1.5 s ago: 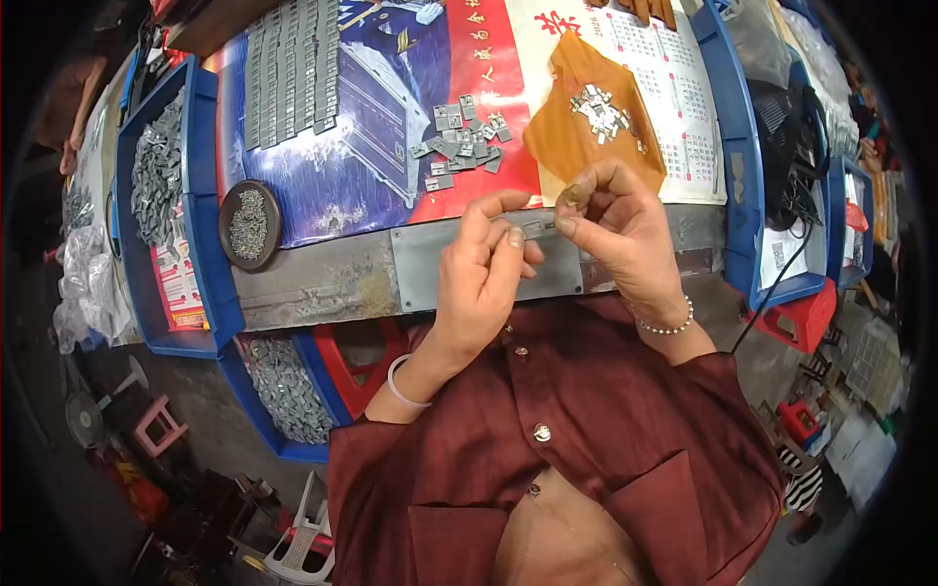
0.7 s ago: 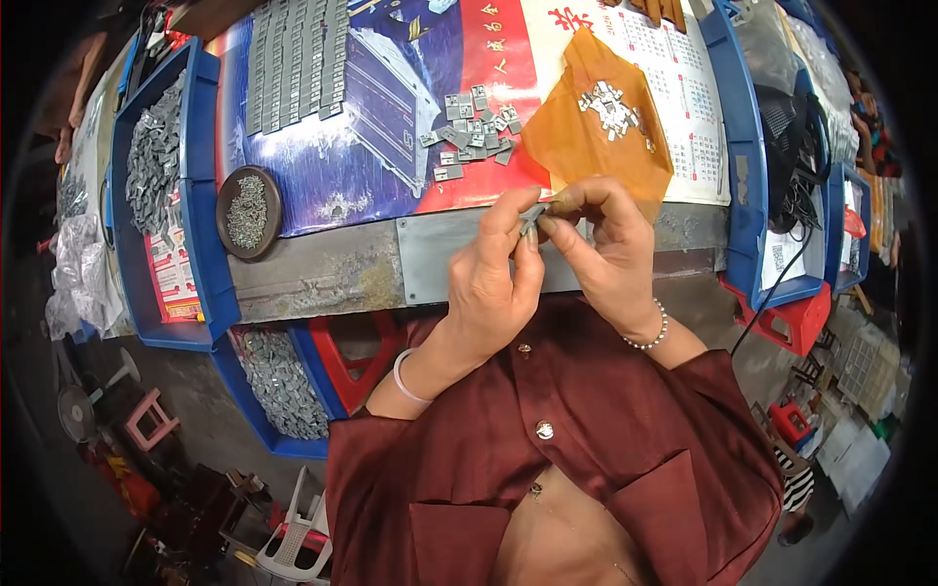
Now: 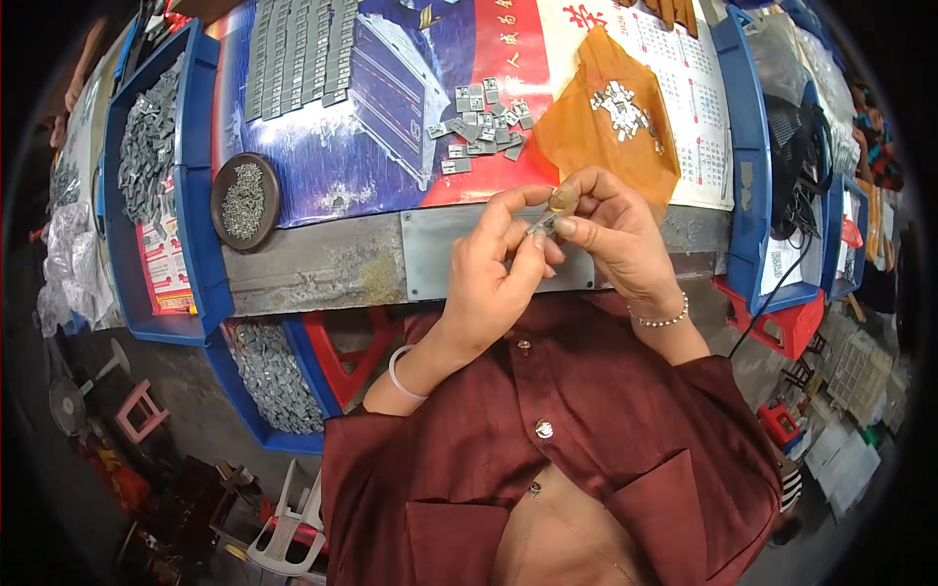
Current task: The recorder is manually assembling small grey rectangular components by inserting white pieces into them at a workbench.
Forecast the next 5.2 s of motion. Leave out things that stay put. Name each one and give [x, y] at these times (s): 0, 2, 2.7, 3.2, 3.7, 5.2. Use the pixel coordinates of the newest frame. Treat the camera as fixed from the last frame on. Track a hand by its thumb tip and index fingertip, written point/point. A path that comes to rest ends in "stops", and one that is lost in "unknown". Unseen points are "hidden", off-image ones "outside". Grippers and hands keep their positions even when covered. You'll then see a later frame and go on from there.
small grey rectangular component: [542, 224] [537, 222] [536, 230] [536, 229] [528, 234] [507, 224]
left hand: [538, 236]/[539, 196] [534, 231]/[539, 198] [533, 238]/[544, 206] [533, 233]/[541, 208] [521, 234]/[529, 208] [506, 241]/[499, 191]
right hand: [565, 219]/[564, 196] [555, 221]/[554, 201] [549, 218]/[552, 210] [545, 221]/[547, 214] [543, 224]/[544, 214] [523, 229]/[520, 209]

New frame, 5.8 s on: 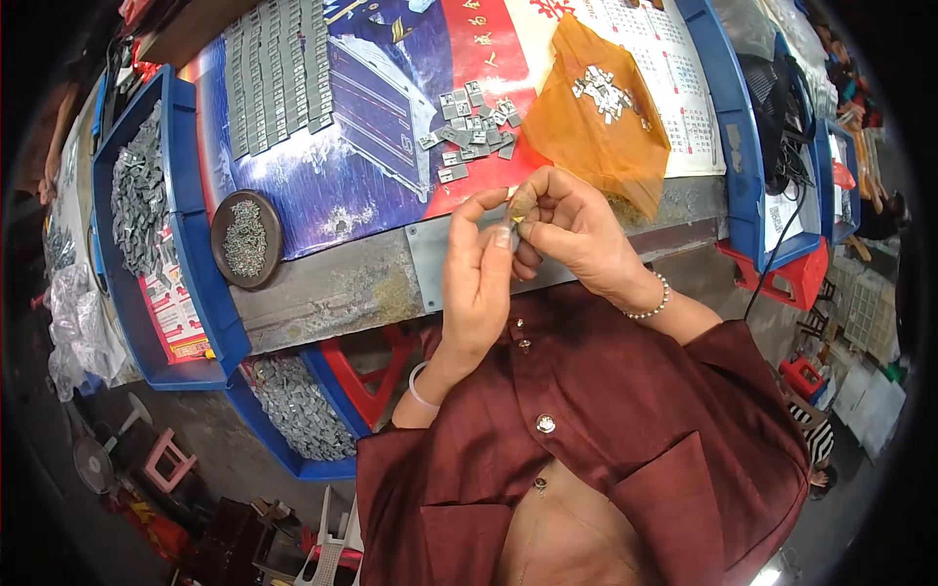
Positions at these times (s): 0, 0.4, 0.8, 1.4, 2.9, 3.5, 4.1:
small grey rectangular component: [511, 229] [510, 229] [510, 231] [508, 239] [526, 254] [529, 261] hidden
left hand: [503, 233]/[498, 194] [503, 231]/[500, 198] [501, 237]/[486, 197] [501, 242]/[492, 198] [516, 258]/[513, 206] [515, 259]/[519, 208] [520, 260]/[527, 211]
right hand: [530, 231]/[519, 210] [527, 233]/[514, 212] [525, 234]/[509, 212] [523, 238]/[515, 226] [550, 256]/[544, 241] [552, 260]/[545, 248] [553, 272]/[552, 255]

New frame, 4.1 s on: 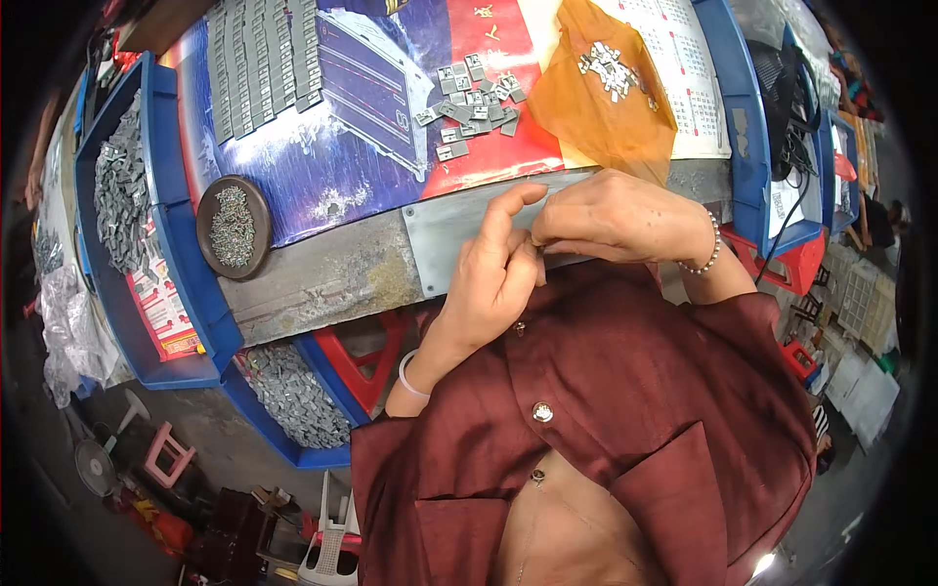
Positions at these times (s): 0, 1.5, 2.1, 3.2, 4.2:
small grey rectangular component: hidden [525, 237] [524, 244] [522, 207] [502, 202]
left hand: [524, 242]/[531, 191] [511, 233]/[520, 187] [507, 212]/[530, 227] [514, 220]/[519, 196] [501, 214]/[503, 191]
right hand: [559, 255]/[559, 237] [554, 237]/[544, 226] [546, 218]/[541, 205] [543, 197]/[551, 172] [520, 196]/[531, 170]

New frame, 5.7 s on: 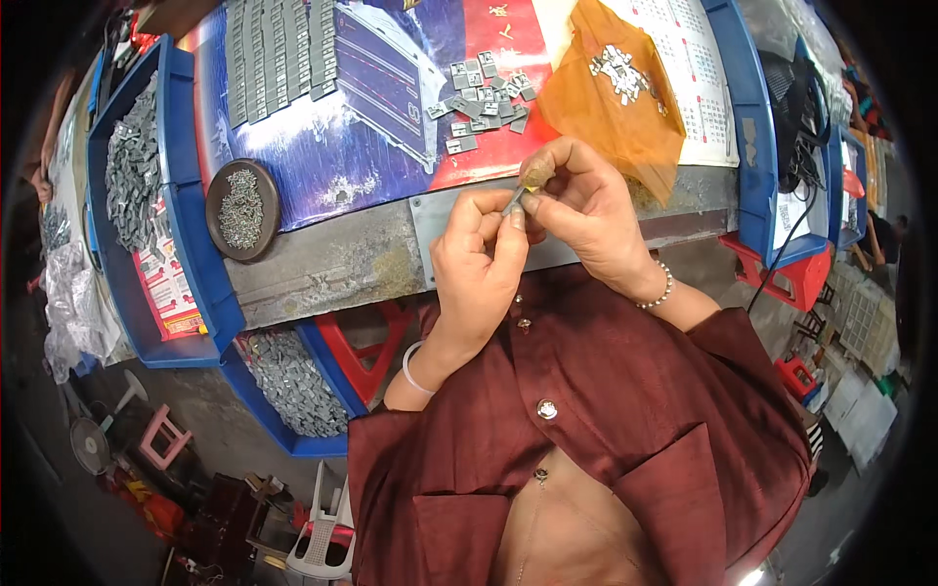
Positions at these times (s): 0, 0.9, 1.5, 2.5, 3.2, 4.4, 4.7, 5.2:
small grey rectangular component: [514, 202] [525, 205] [517, 217] [508, 212] [508, 211] [509, 226] [503, 217] [474, 66]
left hand: [514, 214]/[510, 201] [514, 210]/[517, 200] [509, 224]/[502, 186] [506, 224]/[502, 180] [502, 221]/[504, 182] [498, 235]/[490, 174] [494, 227]/[480, 162] [446, 208]/[417, 161]
right hand: [532, 198]/[531, 174] [545, 205]/[540, 174] [549, 209]/[539, 188] [521, 210]/[516, 189] [522, 205]/[518, 187] [535, 236]/[520, 205] [533, 226]/[516, 196] [498, 78]/[480, 48]

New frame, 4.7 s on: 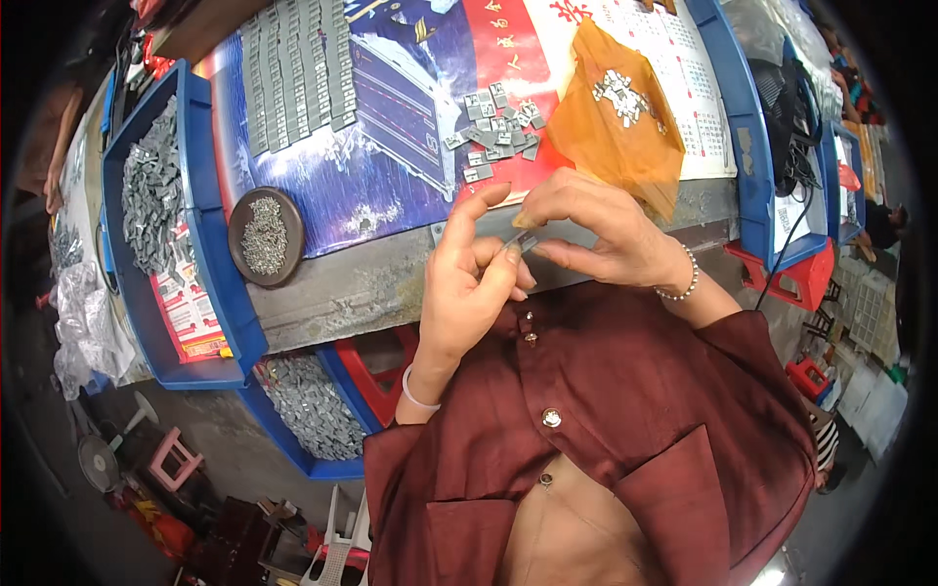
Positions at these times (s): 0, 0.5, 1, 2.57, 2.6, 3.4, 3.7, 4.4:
small grey rectangular component: [522, 242] [491, 101] outside hidden hidden hidden hidden hidden
small grey rectangular component: [478, 173] [478, 173] [478, 173] [478, 173] [479, 173] hidden hidden [507, 228]
left hand: [514, 252]/[498, 190] [468, 234]/[438, 190] [444, 273]/[424, 257] [437, 262]/[431, 249] [436, 262]/[431, 249] [463, 271]/[462, 251] [467, 267]/[463, 244] [508, 246]/[494, 217]
right hand: [549, 249]/[534, 222] [514, 112]/[497, 84] outside [497, 147]/[484, 131] [500, 160]/[485, 145] [465, 201]/[471, 194] [458, 187]/[455, 179] [527, 229]/[521, 213]

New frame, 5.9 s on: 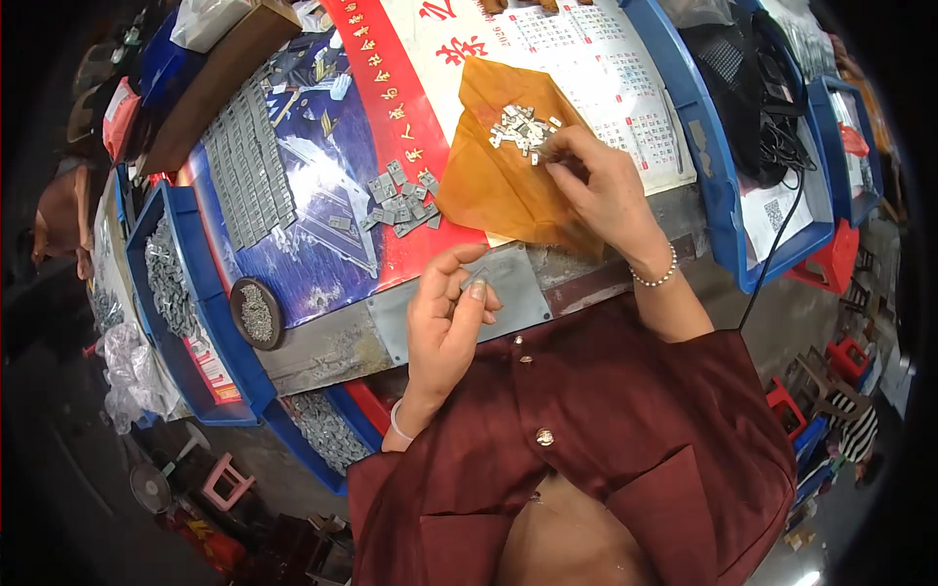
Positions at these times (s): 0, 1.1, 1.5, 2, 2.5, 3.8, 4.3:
small grey rectangular component: [473, 283] [448, 269] [488, 268] [512, 246] [508, 216] stops
small white insert piece: [535, 157] hidden hidden [515, 254] [509, 224] stops
orange paper sheet with white pieces: [520, 154] [520, 154] [520, 154] [517, 159] [520, 136] stops
left hand: [478, 285]/[475, 248] [446, 270]/[452, 248] [474, 252]/[486, 248] [509, 230]/[510, 241] [506, 204]/[507, 214] stops
right hand: [557, 166]/[555, 153] [486, 242]/[486, 227] [515, 262]/[517, 246] [600, 145]/[603, 118] [597, 91]/[594, 81] [612, 189]/[609, 177] [607, 180]/[602, 168]

